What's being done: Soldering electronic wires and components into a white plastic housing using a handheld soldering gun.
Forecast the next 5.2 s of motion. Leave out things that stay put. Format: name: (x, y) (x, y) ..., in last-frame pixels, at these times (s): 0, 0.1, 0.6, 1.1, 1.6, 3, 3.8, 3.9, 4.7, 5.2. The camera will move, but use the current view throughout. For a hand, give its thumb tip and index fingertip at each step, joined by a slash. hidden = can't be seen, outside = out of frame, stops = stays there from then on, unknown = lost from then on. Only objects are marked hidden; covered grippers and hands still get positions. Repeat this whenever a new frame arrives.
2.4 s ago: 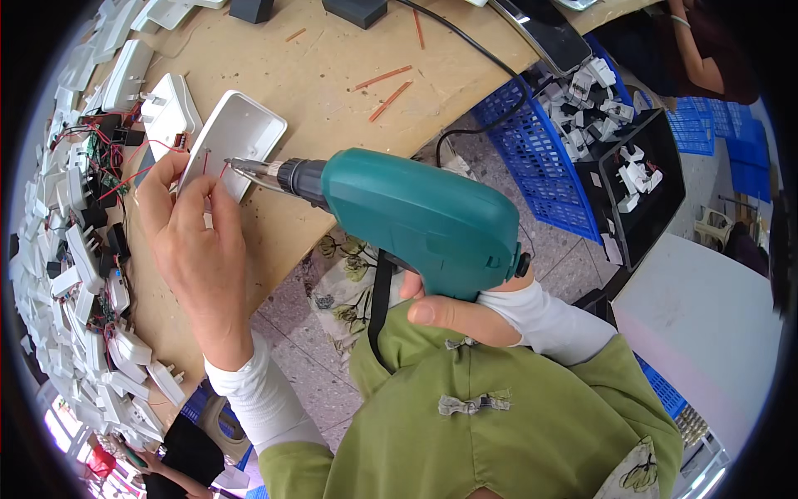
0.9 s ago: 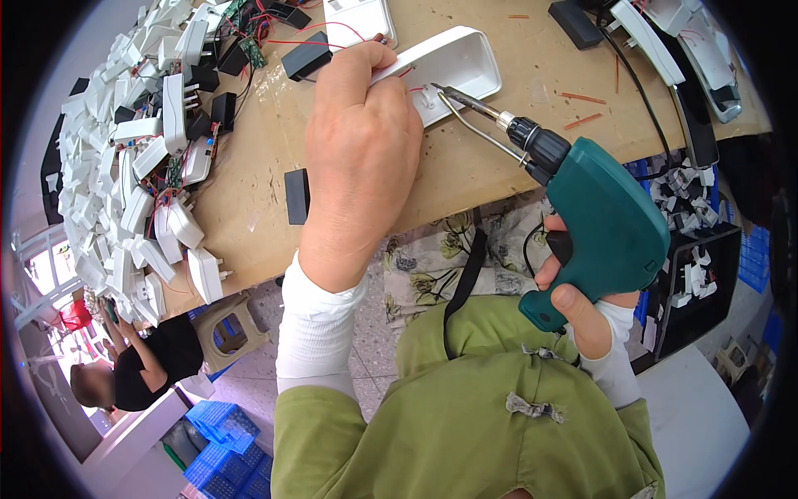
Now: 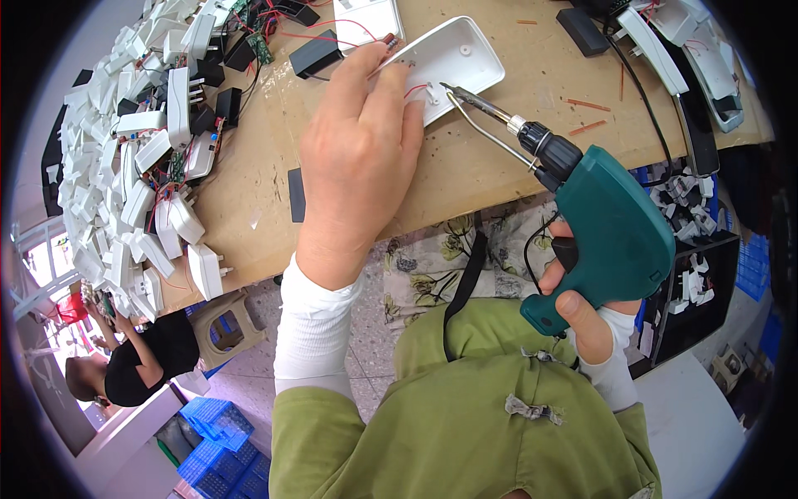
green soldering gun: (611, 225) (611, 225) (618, 227) (631, 242) (626, 100) (540, 56) (566, 75) (565, 68) (608, 103) (614, 128)
white plastic housing: (446, 69) (446, 70) (444, 72) (446, 69) (444, 68) (403, 74) (448, 109) (450, 116) (470, 98) (470, 98)
circuit board with red wires and black box: hidden hidden hidden hidden hidden (381, 159) (381, 159) (381, 159) (381, 159) (409, 145)
left hand: (406, 97)/(400, 80) (407, 98)/(401, 77) (395, 91)/(399, 76) (395, 87)/(396, 77) (403, 91)/(397, 80) (367, 80)/(360, 54) (357, 107)/(359, 79) (359, 107)/(363, 73) (391, 172)/(353, 107) (375, 158)/(378, 127)
right hand: (562, 293)/(582, 211) (561, 294)/(581, 212) (568, 295)/(587, 212) (571, 311)/(594, 224) (624, 159)/(579, 77) (514, 125)/(490, 87) (546, 158)/(517, 90) (545, 160)/(516, 85) (574, 151)/(563, 84) (586, 170)/(580, 103)

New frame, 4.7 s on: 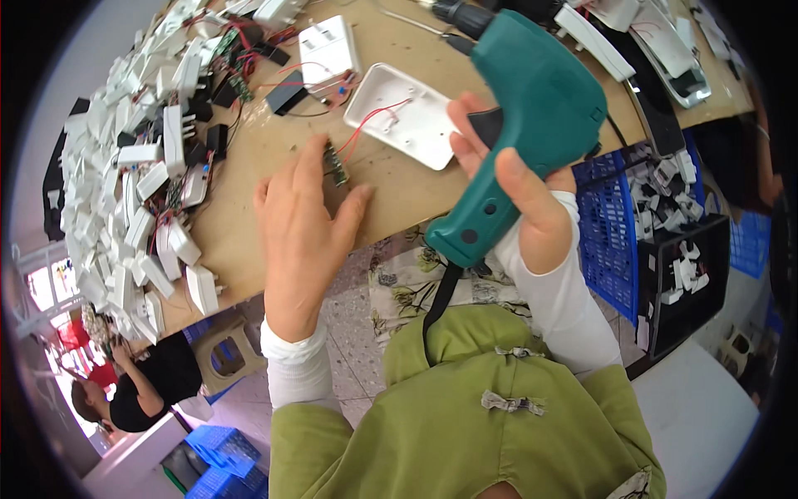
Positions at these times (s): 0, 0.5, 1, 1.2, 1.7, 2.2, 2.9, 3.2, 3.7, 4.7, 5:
green soldering gun: (536, 100) (546, 122) (548, 122) (541, 119) (509, 115) (637, 235) (655, 233) (656, 244) (657, 255) (658, 221) (663, 219)
white plastic housing: (405, 116) (405, 116) (405, 116) (405, 116) (401, 124) outside hidden outside outside hidden hidden
circuit board with red wires and black box: (334, 165) (363, 165) (355, 162) (344, 157) (345, 110) outside hidden hidden hidden hidden hidden
left hand: (358, 191)/(319, 136) (340, 179)/(340, 151) (339, 176)/(342, 148) (335, 173)/(335, 143) (361, 110)/(351, 85) outside unknown
right hand: (501, 150)/(496, 91) (516, 165)/(517, 105) (518, 172)/(518, 113) (511, 169)/(512, 113) (475, 181)/(474, 122) (612, 288)/(602, 211) (638, 270)/(632, 213) (637, 283)/(636, 224) (630, 294)/(636, 229) (633, 272)/(628, 198) (636, 268)/(632, 197)

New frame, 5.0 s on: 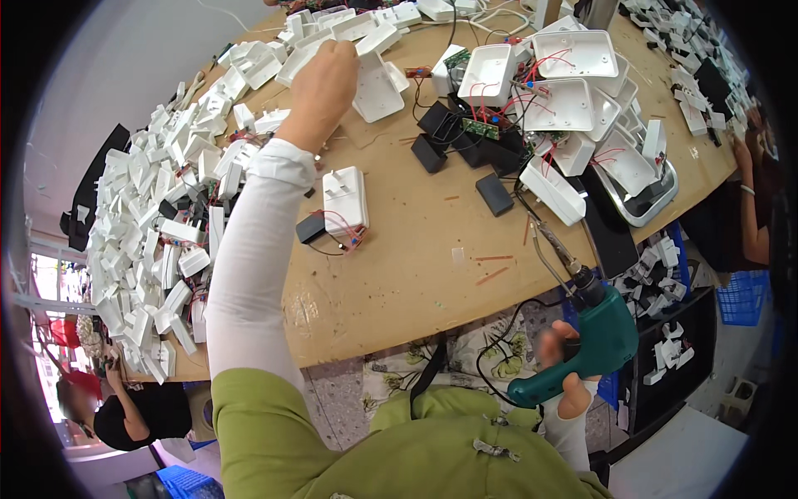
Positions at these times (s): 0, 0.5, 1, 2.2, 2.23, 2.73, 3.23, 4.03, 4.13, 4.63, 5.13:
green soldering gun: (602, 334) (606, 333) (595, 337) (585, 323) (584, 321) (530, 270) (494, 263) (576, 367) (565, 380) (535, 367) (534, 363)
white plastic housing: (375, 87) (391, 191) (400, 275) stops
circuit board with red wires and black box: (355, 237) (356, 236) (356, 235) (199, 251) (193, 253) (360, 321) (367, 312) (375, 297) stops
left hand: (356, 63)/(347, 59) (345, 191)/(344, 144) (375, 280)/(362, 249) (195, 236)/(196, 224) (189, 242)/(189, 230) (383, 322)/(382, 316) (387, 308)/(382, 305) (383, 288)/(379, 282) stops
right hand: (571, 376)/(579, 318) (573, 378)/(581, 319) (563, 383)/(573, 321) (551, 376)/(559, 307) (550, 376)/(557, 306) (519, 322)/(511, 259) (481, 303)/(476, 245) (518, 415)/(526, 360) (512, 426)/(519, 371) (494, 415)/(512, 357) (494, 407)/(515, 352)

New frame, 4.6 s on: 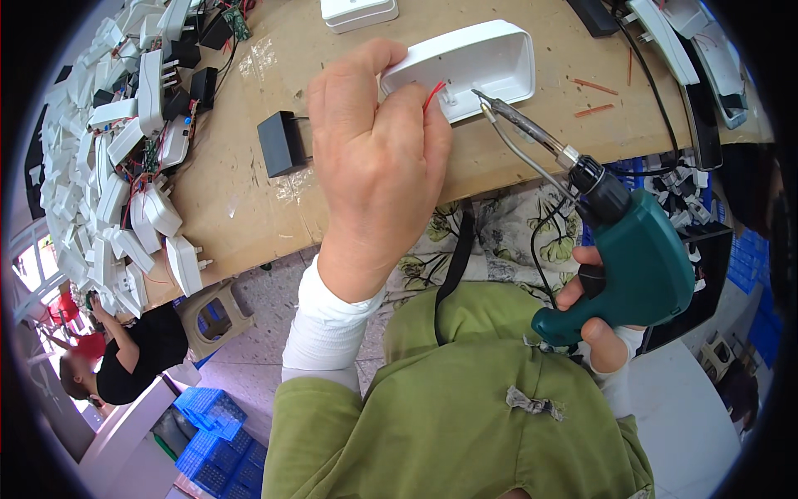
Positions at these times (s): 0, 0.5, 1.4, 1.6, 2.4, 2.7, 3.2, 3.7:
green soldering gun: (640, 259) (641, 252) (636, 232) (636, 229) (637, 227) (630, 238) stops
left hand: (419, 98)/(415, 91) (424, 99)/(420, 94) (423, 114)/(422, 101) (424, 103)/(423, 94) (424, 102)/(423, 93) (428, 105)/(424, 96) (426, 109)/(422, 100) (422, 109)/(421, 99)
right hand: (585, 324)/(599, 237) (593, 314)/(604, 231) (589, 300)/(600, 219) (589, 299)/(599, 220) (588, 295)/(600, 223) (576, 301)/(589, 238) (572, 305)/(588, 237) (580, 302)/(599, 224)

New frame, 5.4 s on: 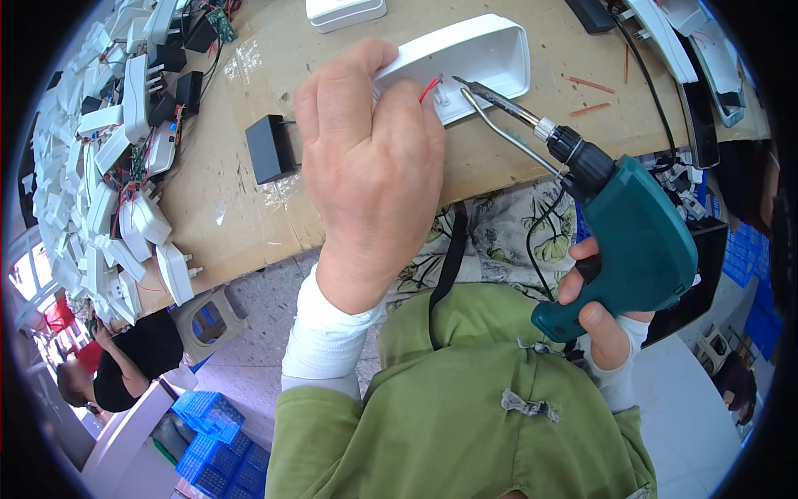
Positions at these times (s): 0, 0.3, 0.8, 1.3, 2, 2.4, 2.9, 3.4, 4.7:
green soldering gun: (638, 235) (636, 233) (633, 231) (631, 231) (632, 232) (635, 233) (629, 233) (634, 234) (698, 251)

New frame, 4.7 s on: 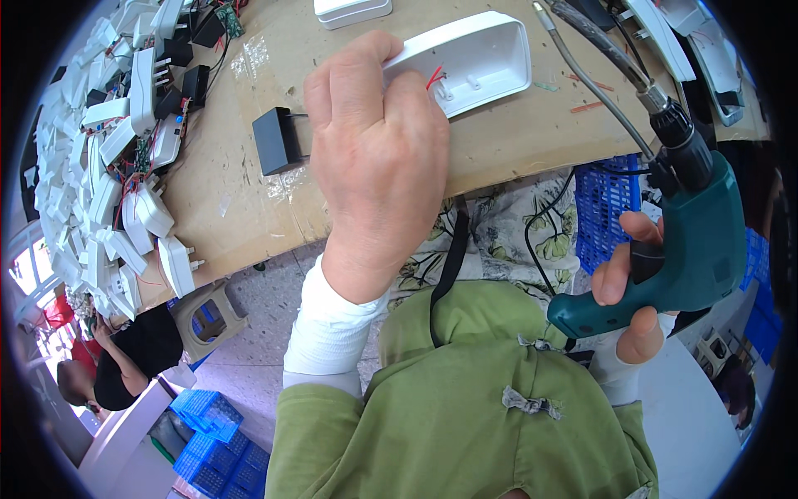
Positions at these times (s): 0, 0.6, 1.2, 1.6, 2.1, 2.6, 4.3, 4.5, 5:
green soldering gun: (698, 243) (692, 241) (692, 232) (651, 173) (612, 131) (686, 199) (636, 222) stops
circuit board with red wires and black box: (407, 107) (400, 100) (371, 145) (395, 146) (398, 145) (401, 122) hidden (409, 96) (409, 94)
left hand: (411, 95)/(411, 89) (407, 85)/(405, 81) (408, 117)/(420, 74) (441, 150)/(451, 125) (446, 170)/(464, 143) (412, 97)/(409, 87) unknown
right hand: (635, 314)/(643, 203) (643, 313)/(648, 199) (645, 301)/(646, 198) (624, 268)/(599, 133) (589, 234)/(531, 127) (654, 296)/(600, 168) (589, 288)/(595, 203) (587, 288)/(594, 202) (586, 283)/(592, 197)

